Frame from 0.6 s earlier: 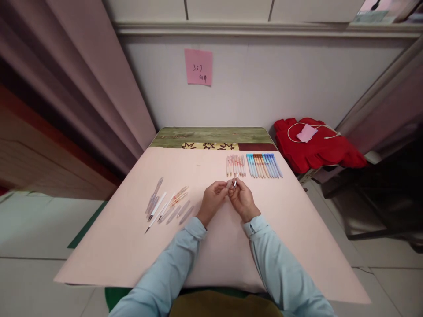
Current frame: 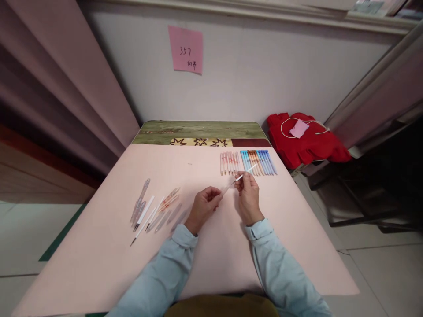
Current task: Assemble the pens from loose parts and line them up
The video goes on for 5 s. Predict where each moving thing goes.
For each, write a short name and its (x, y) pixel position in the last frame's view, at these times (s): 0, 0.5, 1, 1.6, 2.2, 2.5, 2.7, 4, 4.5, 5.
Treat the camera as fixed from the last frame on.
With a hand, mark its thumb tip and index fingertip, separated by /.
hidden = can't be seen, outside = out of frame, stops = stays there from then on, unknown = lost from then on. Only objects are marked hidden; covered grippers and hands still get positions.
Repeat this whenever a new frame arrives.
white pen refill: (245, 173) (239, 176) (230, 184) (207, 181) (205, 181) (207, 183) (209, 183) (214, 185) (202, 186) (201, 187)
translucent pink pen grip: (224, 190) (225, 192) (223, 193) (209, 188) (207, 190) (208, 192) (210, 191) (214, 193) (207, 193) (207, 194)
orange patterned pen barrel: (169, 198) (169, 198) (169, 198) (169, 198) (169, 198) (169, 198) (169, 198) (200, 173) (187, 174) (187, 173)
left hand: (224, 196)/(221, 196) (224, 197)/(223, 197) (224, 198)/(224, 196) (211, 191)/(209, 188) (205, 186)/(206, 188) (207, 187)/(207, 191) (208, 187)/(208, 190) (204, 176)/(200, 177) (189, 172)/(192, 173) (188, 172)/(191, 173)
right hand: (246, 172)/(240, 174) (241, 175)/(235, 176) (231, 182)/(225, 183) (213, 196)/(213, 186) (209, 198)/(208, 194) (212, 194)/(208, 194) (209, 197)/(209, 194) (213, 194)/(213, 193) (207, 197)/(206, 196) (208, 198)/(207, 198)

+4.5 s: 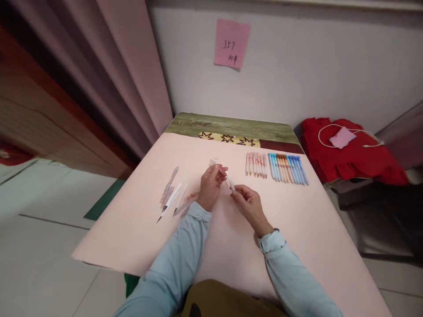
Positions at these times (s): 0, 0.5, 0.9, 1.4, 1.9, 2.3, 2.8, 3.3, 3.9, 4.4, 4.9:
orange patterned pen barrel: (215, 166) (216, 165) (223, 166) (225, 169) stops
left hand: (219, 165)/(221, 166) (219, 164)/(220, 166) (228, 168)/(227, 170) (230, 169)/(228, 171) (230, 169)/(228, 172) (231, 170)/(229, 172) (229, 168)/(227, 172) (230, 169)/(228, 172) (231, 170)/(229, 173) (232, 170)/(229, 173) (236, 174)/(234, 176)
right hand: (233, 192)/(231, 191) (234, 193)/(232, 192) (236, 189)/(236, 186) (240, 187)/(243, 187) (241, 186)/(243, 188) (242, 185)/(242, 188) (239, 187)/(241, 187) (245, 183)/(239, 189) (245, 184)/(239, 189) (243, 184)/(238, 191) (238, 187)/(238, 188)

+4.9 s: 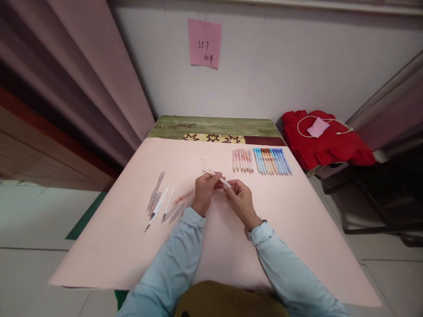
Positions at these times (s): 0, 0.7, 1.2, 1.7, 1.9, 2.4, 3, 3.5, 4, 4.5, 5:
translucent pink pen grip: (227, 184) (224, 184) (224, 180) (226, 166) (229, 167) stops
orange patterned pen barrel: (211, 172) (214, 171) (215, 166) (226, 154) (229, 155) stops
white pen refill: (156, 215) (156, 215) (156, 215) (156, 215) (156, 215) (156, 215) (156, 215) (156, 215) (161, 212) (209, 207) (228, 189)
left hand: (221, 173)/(220, 175) (223, 174)/(224, 175) (224, 172)/(220, 173) (232, 158)/(230, 161) (232, 160)/(230, 162) (211, 161)/(210, 161) (142, 207)/(141, 208) (151, 217)/(150, 218) (155, 222)/(154, 225) (206, 213)/(205, 215) (183, 199)/(185, 198)
right hand: (225, 186)/(226, 186) (226, 186)/(224, 192) (229, 182)/(226, 183) (248, 174)/(239, 178) (248, 173)/(238, 178) (247, 175)/(240, 180) (242, 181)/(237, 185) (240, 182)/(236, 185) (240, 182)/(235, 185) (212, 210)/(210, 212) (227, 188)/(223, 195)

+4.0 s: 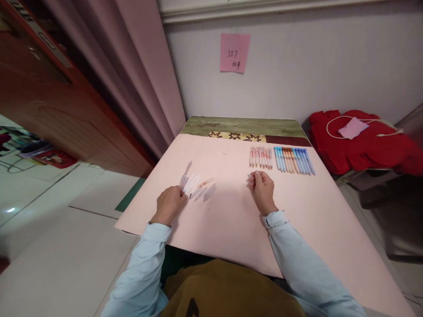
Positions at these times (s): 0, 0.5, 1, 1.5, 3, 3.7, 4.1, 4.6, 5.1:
white pen refill: (188, 189) (228, 189) (245, 176) (243, 177) (242, 177) (266, 172) (270, 165) (270, 165) (263, 166)
translucent gray pen grip: hidden hidden (209, 189) (209, 189) (208, 186) (240, 170) (245, 172) (248, 173) (249, 173)
orange patterned pen barrel: (204, 183) (204, 183) (206, 179) (208, 175) hidden hidden hidden hidden hidden
left hand: (183, 196)/(182, 199) (224, 194)/(224, 195) (206, 182)/(207, 182) (206, 178)/(206, 178) (208, 189)/(207, 189) (242, 170)/(241, 170) (247, 175)/(245, 173) (249, 176)/(247, 174) (249, 177)/(248, 175)
right hand: (257, 172)/(252, 175) (230, 191)/(228, 194) (244, 175)/(241, 181) (242, 176)/(240, 181) (241, 178)/(239, 182) (266, 170)/(263, 172) (271, 164)/(268, 166) (270, 163)/(268, 166) (264, 165)/(262, 167)

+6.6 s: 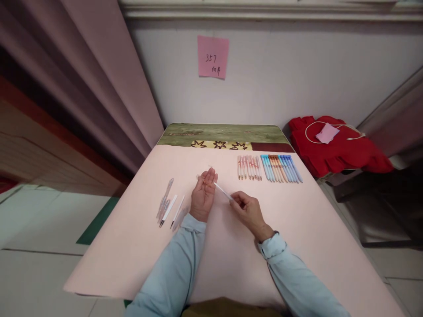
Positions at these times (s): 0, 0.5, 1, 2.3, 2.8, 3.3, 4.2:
translucent gray pen grip: (231, 199) (230, 200) (234, 193) stops
orange patterned pen barrel: (206, 181) (206, 182) (217, 180) (219, 180) stops
left hand: (201, 176)/(206, 173) (202, 176)/(207, 173) (219, 178)/(222, 176) (227, 182)/(229, 185) stops
right hand: (232, 202)/(230, 201) (231, 203)/(230, 202) (235, 196)/(234, 192) (237, 194)/(236, 195) (236, 194)/(237, 195) (239, 192)/(236, 200) (235, 194)/(234, 198)

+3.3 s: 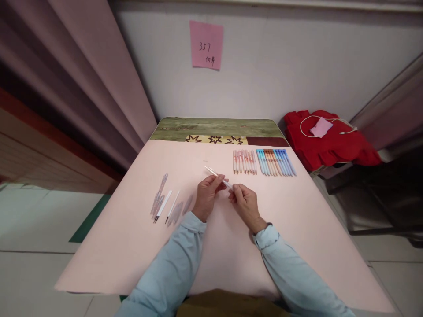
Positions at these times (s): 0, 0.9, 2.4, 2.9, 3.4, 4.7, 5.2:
translucent gray pen grip: (229, 186) (227, 187) (232, 167) (235, 170) stops
orange patterned pen barrel: (214, 173) (215, 173) (231, 156) (233, 159) stops
left hand: (223, 177)/(225, 180) (224, 178)/(225, 179) (232, 164)/(230, 162) (234, 165)/(233, 163) (208, 230)/(206, 222) (164, 236)/(161, 235) (170, 212)/(171, 212)
right hand: (234, 187)/(231, 194) (229, 189)/(229, 193) (246, 176)/(237, 183) (248, 177)/(238, 184) (250, 179)/(238, 187) (242, 182)/(235, 188) (243, 183)/(235, 189)

